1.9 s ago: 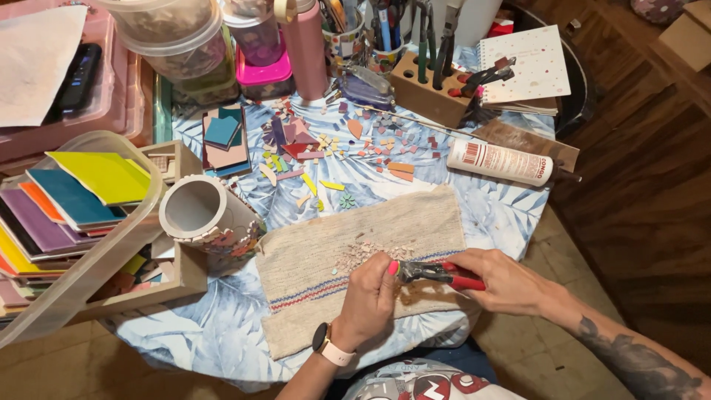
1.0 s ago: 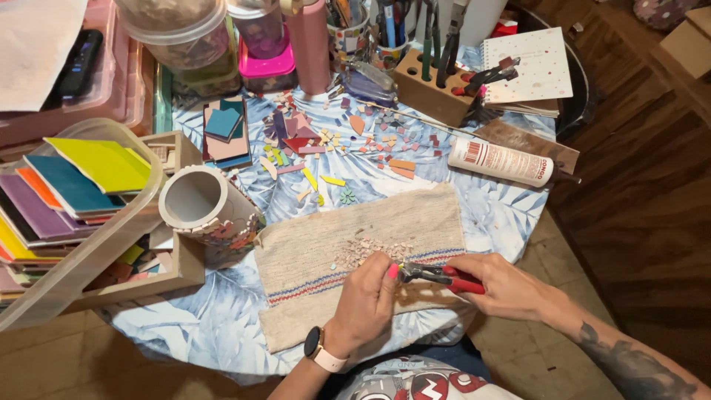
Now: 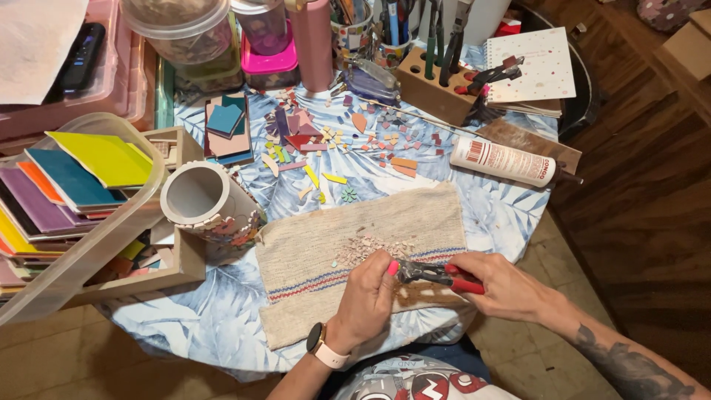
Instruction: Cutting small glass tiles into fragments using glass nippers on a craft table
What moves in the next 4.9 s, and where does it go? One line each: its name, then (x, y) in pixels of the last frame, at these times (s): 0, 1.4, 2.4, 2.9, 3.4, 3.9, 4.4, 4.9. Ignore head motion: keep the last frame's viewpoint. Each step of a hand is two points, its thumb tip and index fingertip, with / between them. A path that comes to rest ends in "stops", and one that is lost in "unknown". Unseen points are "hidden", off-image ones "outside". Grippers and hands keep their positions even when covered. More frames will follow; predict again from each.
right hand: (451, 283)/(459, 282) (445, 286)/(450, 283) (460, 288)/(434, 263) (457, 283)/(437, 266) (451, 283)/(444, 274) (448, 283)/(453, 280) (462, 284)/(437, 265) (451, 284)/(442, 272)

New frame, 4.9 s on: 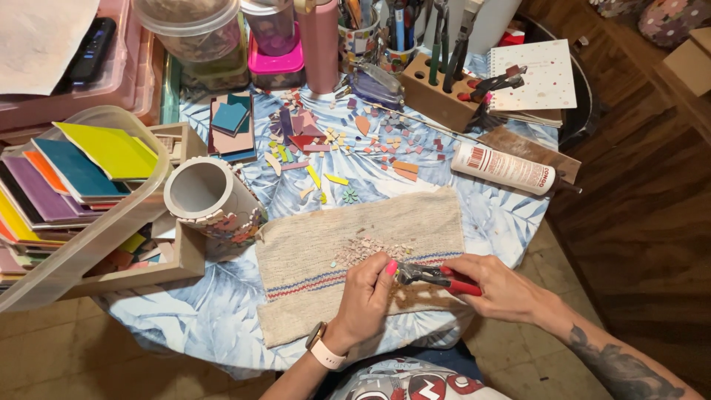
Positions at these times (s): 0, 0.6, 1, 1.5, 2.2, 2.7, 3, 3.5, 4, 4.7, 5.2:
red-handled tile nippers: (435, 276) (437, 277) (439, 277) (444, 251) (436, 257) (440, 264) (441, 265) (442, 266) (437, 268) (435, 266) (429, 267)
left hand: (392, 263)/(384, 287) (395, 267)/(384, 288) (397, 266)/(379, 286) (397, 269)/(384, 293) (385, 279)/(377, 302) (388, 277)/(395, 296) (390, 276)/(391, 298) (388, 282)/(388, 304) (384, 280)/(383, 304) (386, 285)/(383, 310) (375, 279)/(372, 302)
right hand: (449, 286)/(441, 274) (459, 286)/(436, 266) (458, 286)/(438, 271) (425, 282)/(423, 270) (395, 292)/(399, 271) (392, 296)/(399, 270) (393, 296)/(400, 268) (397, 292)/(404, 267) (398, 293)/(401, 269) (406, 293)/(406, 269) (418, 285)/(410, 273)

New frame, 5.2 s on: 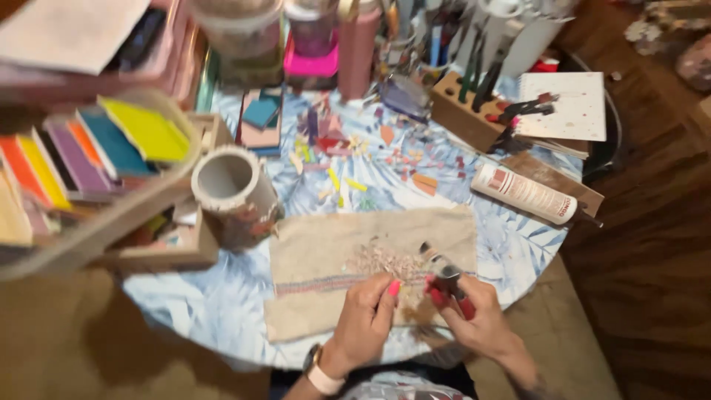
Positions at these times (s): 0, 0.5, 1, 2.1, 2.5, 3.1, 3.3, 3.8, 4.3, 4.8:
red-handled tile nippers: (449, 280) (436, 297) (435, 296) (440, 299) (450, 276) (454, 243) (445, 246) stops
left hand: (395, 284)/(389, 307) (392, 284)/(382, 304) (393, 285)/(386, 300) (397, 287)/(387, 305) (388, 285)/(381, 301) (362, 223)/(359, 248) (358, 214)/(360, 236) (338, 214)/(352, 205) (351, 229)/(354, 225) (354, 237)/(352, 235)
right hand: (435, 297)/(428, 284) (458, 317)/(446, 296) (459, 318)/(445, 293) (460, 319)/(447, 299) (463, 297)/(456, 274) (447, 264)/(466, 225) (394, 234)/(387, 212) (350, 201)/(346, 203) (349, 188)/(341, 187) (352, 192)/(346, 186)

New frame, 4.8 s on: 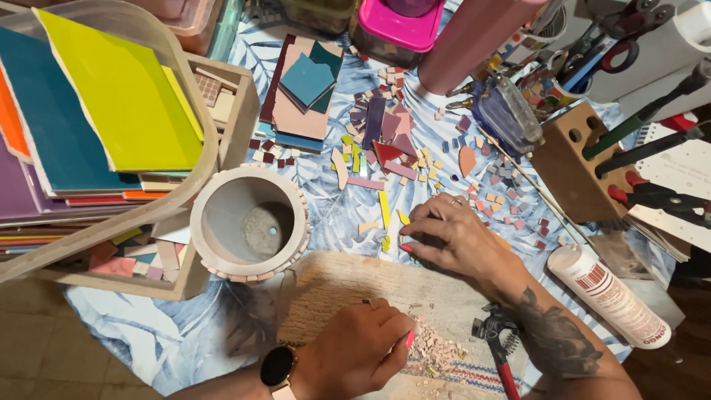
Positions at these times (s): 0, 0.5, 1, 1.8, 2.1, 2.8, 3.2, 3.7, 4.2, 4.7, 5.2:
left hand: (409, 344)/(405, 336) (407, 346)/(405, 337) (405, 348)/(402, 342) (402, 350)/(396, 347) (403, 351)/(396, 347) (404, 353)/(396, 347) (405, 354)/(396, 347) (373, 278)/(374, 263) (377, 279)/(377, 248) stops
right hand: (408, 247)/(401, 232) (398, 243)/(396, 231) (397, 244)/(398, 230) (394, 244)/(397, 232) (395, 245)/(397, 229) (392, 243)/(394, 231) (394, 242)/(394, 231) (401, 268)/(392, 255) (399, 262)/(390, 253) (397, 261)/(391, 250) (403, 263)/(396, 253)

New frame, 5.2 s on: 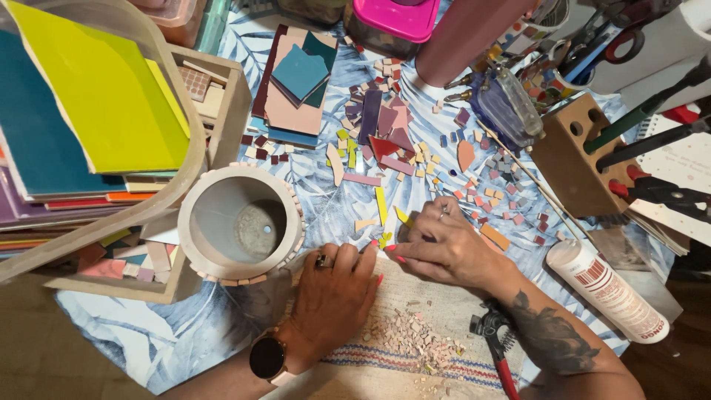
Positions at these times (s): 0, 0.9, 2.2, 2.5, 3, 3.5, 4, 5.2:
red-handled tile nippers: (497, 343) (516, 355) outside (578, 394) (552, 390) (531, 350) (516, 329) (520, 337)
small lime-green tile piece: hidden hidden hidden hidden hidden (420, 387) outside outside
left hand: (377, 279)/(374, 249) outside/(313, 370) (353, 226)/(356, 209) (357, 228)/(355, 210) (355, 199)/(355, 193) (429, 391)/(414, 394) outside/(360, 391) outside/(375, 399)
right hand: (400, 262)/(393, 252) (505, 390)/(515, 378) outside outside outside (549, 393)/(511, 353) (504, 359)/(517, 347) (496, 361)/(511, 335)

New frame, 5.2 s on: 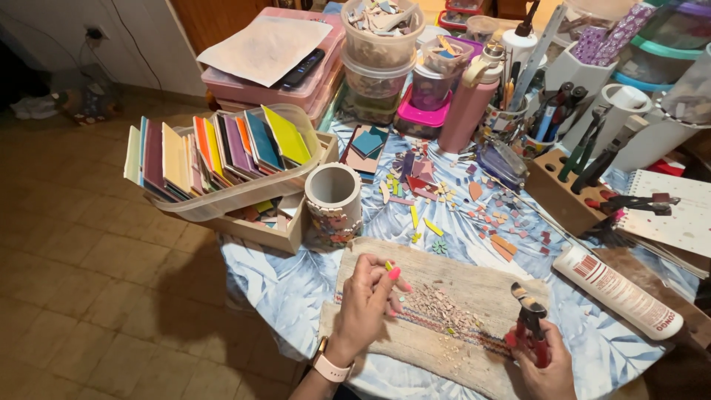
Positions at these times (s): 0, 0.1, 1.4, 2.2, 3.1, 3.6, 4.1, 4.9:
red-handled tile nippers: (530, 321) (532, 321) (522, 310) (462, 307) (458, 300) (461, 288) (432, 285) (452, 301)
small lime-green tile piece: (389, 267) (393, 268) (410, 287) (416, 302) (410, 293) (400, 291) hidden hidden
left hand: (396, 269)/(392, 269) (399, 271)/(393, 274) (400, 280)/(401, 246) (409, 296)/(415, 263) (401, 283)/(427, 281) (399, 286)/(421, 276) (399, 296)/(414, 282) (433, 311)/(455, 312)
right hand: (512, 343)/(524, 323) (512, 342)/(524, 323) (531, 338)/(518, 302) (495, 320)/(471, 304) (481, 316)/(478, 304) (474, 307)/(466, 294) (409, 312)/(422, 294) (442, 325)/(457, 302)

